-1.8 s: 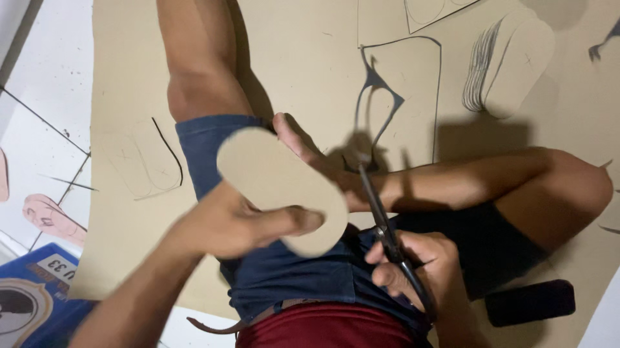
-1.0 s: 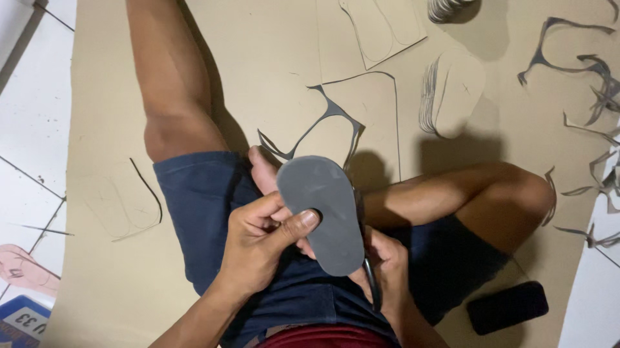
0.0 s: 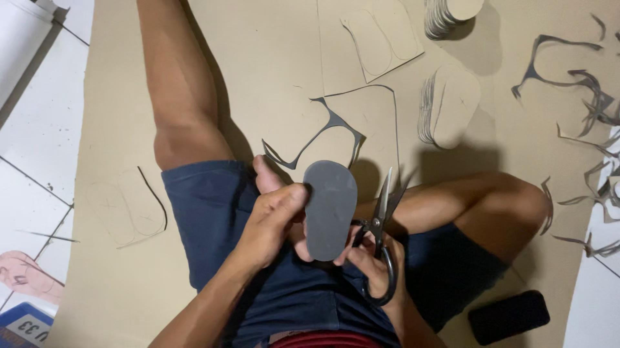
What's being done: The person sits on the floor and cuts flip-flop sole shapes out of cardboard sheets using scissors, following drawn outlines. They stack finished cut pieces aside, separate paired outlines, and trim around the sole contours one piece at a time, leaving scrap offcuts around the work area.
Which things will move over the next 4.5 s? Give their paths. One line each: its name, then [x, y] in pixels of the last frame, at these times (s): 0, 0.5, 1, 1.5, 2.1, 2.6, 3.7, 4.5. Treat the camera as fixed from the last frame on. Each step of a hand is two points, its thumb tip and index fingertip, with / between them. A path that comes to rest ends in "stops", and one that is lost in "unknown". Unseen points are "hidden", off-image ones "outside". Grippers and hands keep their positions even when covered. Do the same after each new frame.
black scissors: [378, 230] [374, 229] [395, 242] [375, 211] [365, 222] [361, 251] [404, 176] [479, 173]
tan and gray sole cutout: [329, 210] [327, 214] [371, 215] [311, 182] [322, 204] [330, 220] [410, 117] [410, 117]
left hand: [300, 192]/[322, 204] [292, 183]/[312, 183] [329, 230]/[332, 211] [308, 199]/[312, 183] [314, 215]/[323, 199] [322, 208]/[329, 196] [306, 188]/[303, 175] [583, 183]/outside
right hand: [351, 246]/[343, 238] [343, 245]/[348, 234] [362, 228]/[358, 230] [356, 227]/[345, 221] [337, 236]/[335, 226] [338, 245]/[341, 232] [386, 171]/[396, 171] [456, 159]/[452, 163]

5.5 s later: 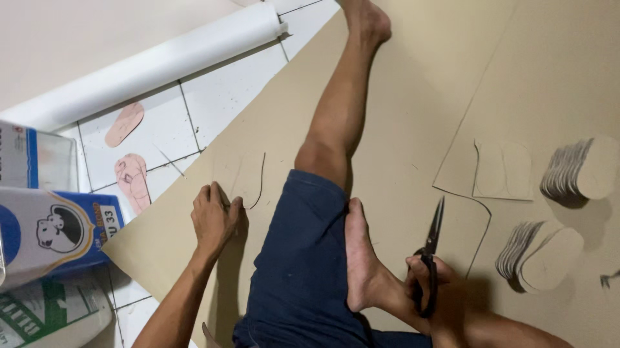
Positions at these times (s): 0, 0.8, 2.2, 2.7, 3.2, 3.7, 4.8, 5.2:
black scissors: [428, 256] [396, 294] [414, 342] [409, 347] outside outside outside outside
tan and gray sole piece marked X: [237, 181] [357, 172] [411, 261] [406, 268] [415, 290] [412, 307] [386, 334] [371, 333]
left hand: [245, 190]/[216, 170] [362, 210]/[368, 214] [409, 281]/[400, 301] [403, 290]/[397, 315] [414, 296]/[407, 309] [407, 285]/[411, 282] [403, 307]/[403, 319] [397, 315]/[398, 327]
right hand: [412, 260]/[408, 270] [400, 300]/[380, 303] [388, 334]/[390, 318] [383, 338]/[390, 332] [401, 345]/[403, 319] outside/[399, 332] outside/[393, 343] outside

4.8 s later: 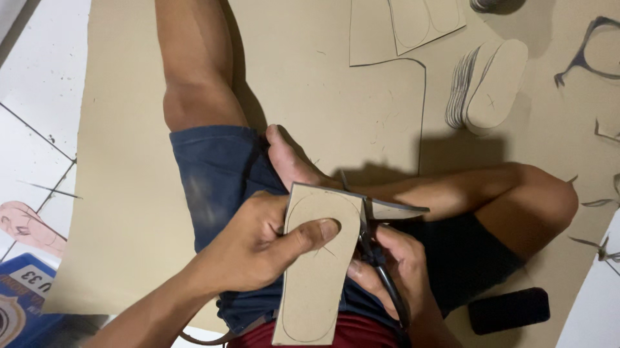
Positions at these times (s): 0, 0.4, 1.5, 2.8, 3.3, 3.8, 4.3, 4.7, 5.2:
black scissors: [370, 246] [367, 249] [364, 244] [361, 244] [355, 249] [360, 254] [372, 273] [374, 254] [370, 235]
tan and gray sole piece marked X: [318, 261] [302, 268] [276, 223] [276, 192] [279, 179] [301, 195] [322, 227] [336, 249] [345, 270]
cardboard piece with sole outline: [395, 209] [390, 220] [295, 168] [317, 160] [315, 149] [353, 163] [354, 171] [347, 159] [341, 165]
left hand: [323, 226]/[333, 234] [321, 237]/[332, 245] [314, 216]/[336, 210] [299, 200]/[303, 179] [305, 196]/[312, 194] [311, 190]/[317, 194] [327, 224]/[333, 232] [326, 219]/[340, 213] [338, 234]/[352, 230]
right hand: [348, 263]/[348, 251] [348, 270]/[355, 262] [352, 280]/[341, 242] [364, 287]/[340, 241] [356, 298]/[340, 258] [343, 293]/[350, 268] [347, 275]/[342, 251] [355, 267]/[351, 254] [357, 269]/[346, 251]

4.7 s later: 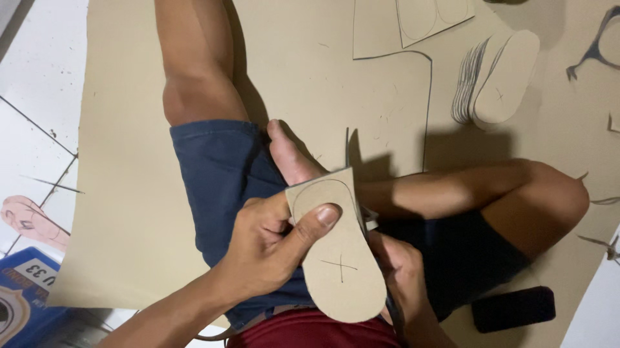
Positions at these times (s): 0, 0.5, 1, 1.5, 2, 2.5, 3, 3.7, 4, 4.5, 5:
black scissors: [376, 251] [372, 232] [367, 250] [366, 256] [366, 237] [365, 246] [367, 248] [358, 251] [360, 255] [404, 231] [387, 253]
tan and gray sole piece marked X: [336, 246] [347, 267] [328, 279] [306, 285] [290, 218] [282, 226] [279, 221] [280, 203] [287, 201] [355, 214] [362, 221]
cardboard piece with sole outline: [349, 155] [342, 160] [344, 167] [354, 179] [358, 155] [354, 165] [360, 170] [363, 176] [361, 176] [382, 166] [382, 166]
left hand: [326, 216]/[340, 210] [338, 231]/[353, 227] [333, 239]/[347, 247] [328, 250]/[336, 258] [341, 218]/[335, 222] [319, 215]/[336, 201] [320, 222]/[328, 217] [318, 227]/[327, 205] [319, 228]/[325, 214] [323, 183]/[333, 186] [337, 205]/[350, 187]
right hand: [356, 265]/[352, 251] [358, 267]/[348, 248] [346, 273]/[343, 248] [348, 285]/[347, 257] [349, 272]/[343, 241] [357, 284]/[343, 242] [372, 291]/[347, 244] [363, 300]/[340, 255] [347, 298]/[347, 264] [365, 252]/[371, 249] [359, 251]/[362, 233]

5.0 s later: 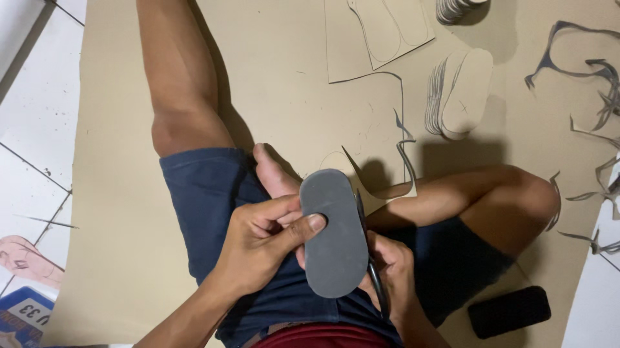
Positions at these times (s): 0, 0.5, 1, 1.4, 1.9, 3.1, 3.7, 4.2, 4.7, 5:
black scissors: [373, 263] [374, 207] [372, 205] [411, 210] [543, 204] [372, 262] [365, 257] [360, 251] [361, 253] [351, 251]
tan and gray sole piece marked X: [333, 233] [301, 207] [328, 183] [367, 191] [534, 141] [467, 93] stops
cardboard piece with sole outline: [358, 179] [358, 179] [358, 179] [358, 179] [371, 170] [332, 260] [323, 264] [307, 272] [294, 271] [268, 257]
left hand: [317, 220]/[329, 203] [289, 204]/[299, 195] [320, 191]/[326, 176] [360, 194]/[371, 179] [365, 198]/[403, 169] [327, 214]/[337, 202] [321, 217]/[332, 206] [325, 226]/[335, 217] [326, 234]/[287, 248] [312, 221]/[270, 218]
right hand: [346, 263]/[348, 246] [357, 216]/[357, 213] [363, 216]/[356, 224] [413, 220]/[382, 228] [508, 171]/[516, 172] [350, 250]/[345, 227] [343, 261]/[345, 243] [340, 267]/[341, 248] [347, 277]/[344, 247] [340, 280]/[337, 260]

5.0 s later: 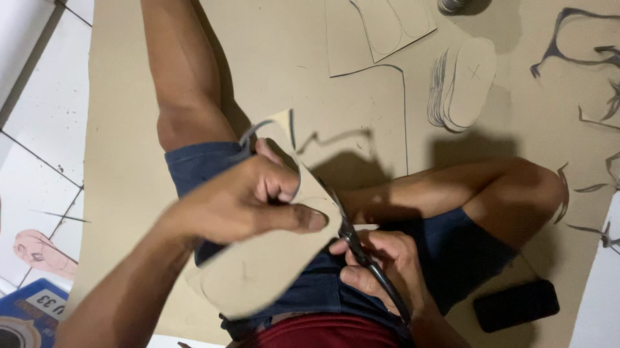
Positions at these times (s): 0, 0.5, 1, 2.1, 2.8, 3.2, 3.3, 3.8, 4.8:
black scissors: [354, 244] [358, 227] [361, 233] [357, 238] [360, 251] [373, 269] [378, 276] [377, 257] [370, 263]
cardboard piece with sole outline: [269, 246] [271, 206] [268, 210] [274, 170] [299, 185] [316, 214] [321, 220] [330, 244] [322, 281]
left hand: [314, 212]/[272, 210] [315, 196]/[316, 168] [318, 204]/[329, 198] [314, 212]/[320, 207] [307, 190]/[316, 198] [322, 217]/[332, 219] [322, 218]/[335, 215] [322, 222]/[337, 222] [325, 247]/[342, 245]
right hand: [342, 272]/[340, 252] [344, 252]/[336, 224] [357, 266]/[341, 228] [364, 285]/[341, 240] [336, 282]/[345, 260] [342, 270]/[346, 251] [344, 272]/[350, 256] [349, 265]/[351, 258] [345, 274]/[342, 249]

